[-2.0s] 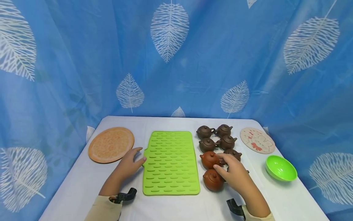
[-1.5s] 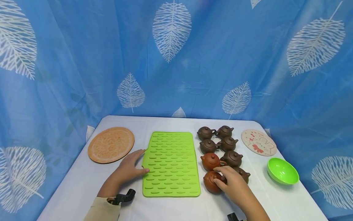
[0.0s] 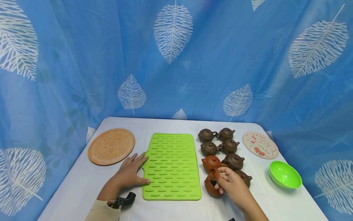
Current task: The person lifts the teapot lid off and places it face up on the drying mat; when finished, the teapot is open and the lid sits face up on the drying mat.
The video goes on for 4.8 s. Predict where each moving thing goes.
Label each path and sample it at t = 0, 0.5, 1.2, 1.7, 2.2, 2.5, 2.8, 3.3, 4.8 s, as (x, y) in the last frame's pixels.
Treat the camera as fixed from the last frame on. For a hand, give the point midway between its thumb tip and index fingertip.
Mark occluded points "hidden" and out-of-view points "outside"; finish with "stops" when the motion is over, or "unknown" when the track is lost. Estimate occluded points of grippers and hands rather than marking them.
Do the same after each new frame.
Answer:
red clay teapot lid: (214, 174) (210, 172) (188, 175) (175, 176) (162, 180) (160, 182) (158, 184) (156, 184) (156, 188)
right hand: (216, 175) (210, 172) (188, 174) (175, 177) (162, 180) (160, 182) (158, 185) (159, 187) (194, 164)

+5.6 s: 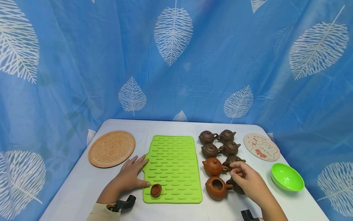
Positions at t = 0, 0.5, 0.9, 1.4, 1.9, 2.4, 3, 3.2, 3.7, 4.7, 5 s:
dark brown teapot lid: (242, 179) (242, 179) (242, 178) (242, 178) (243, 172) (238, 171) (217, 167) (209, 167) (193, 171) (179, 186) (179, 188)
right hand: (231, 170) (239, 175) (244, 179) (245, 179) (247, 174) (238, 170) (217, 167) (209, 168) (193, 172) (181, 188) (182, 190)

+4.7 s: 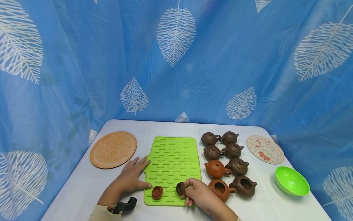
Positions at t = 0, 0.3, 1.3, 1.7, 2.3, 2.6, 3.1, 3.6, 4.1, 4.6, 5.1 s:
red clay teapot lid: (216, 165) (216, 165) (216, 165) (215, 165) (215, 164) (215, 165) (215, 160) (215, 160) (203, 162) (184, 164) (167, 166)
right hand: (183, 190) (184, 192) (198, 172) (213, 160) (217, 163) (218, 165) (220, 160) (216, 162) (204, 163) (184, 165) (169, 167)

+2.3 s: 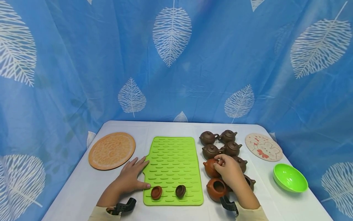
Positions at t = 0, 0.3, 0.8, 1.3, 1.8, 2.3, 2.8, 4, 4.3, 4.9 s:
red clay teapot lid: (213, 163) (214, 164) (214, 158) (214, 159) (201, 161) (182, 164) (166, 166) (157, 174) stops
right hand: (216, 162) (216, 163) (218, 159) (215, 161) (202, 162) (183, 165) (168, 167) (161, 175) (162, 174) (173, 164)

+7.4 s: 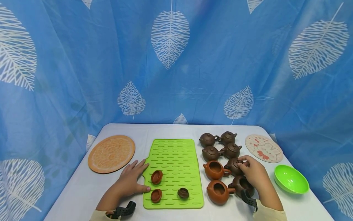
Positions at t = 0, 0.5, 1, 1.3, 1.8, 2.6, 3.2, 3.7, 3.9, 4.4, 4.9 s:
dark brown teapot lid: (237, 163) (240, 155) (240, 154) (234, 154) (219, 154) (188, 157) (177, 169) (178, 173) stops
right hand: (240, 162) (244, 157) (240, 156) (234, 155) (219, 156) (189, 158) (179, 170) (182, 174) (183, 175) (187, 169) (208, 150)

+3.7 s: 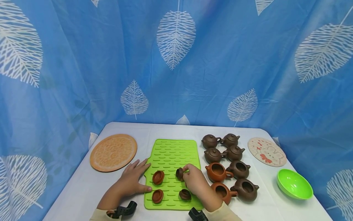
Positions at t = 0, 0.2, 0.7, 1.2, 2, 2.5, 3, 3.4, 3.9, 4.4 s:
dark brown teapot lid: (213, 152) (213, 152) (213, 152) (213, 152) (213, 152) (213, 152) (214, 146) (212, 143) (208, 145) (185, 145)
right hand: (184, 175) (185, 176) (189, 171) (211, 152) (215, 152) (215, 153) (218, 149) (214, 145) (209, 146) (187, 146)

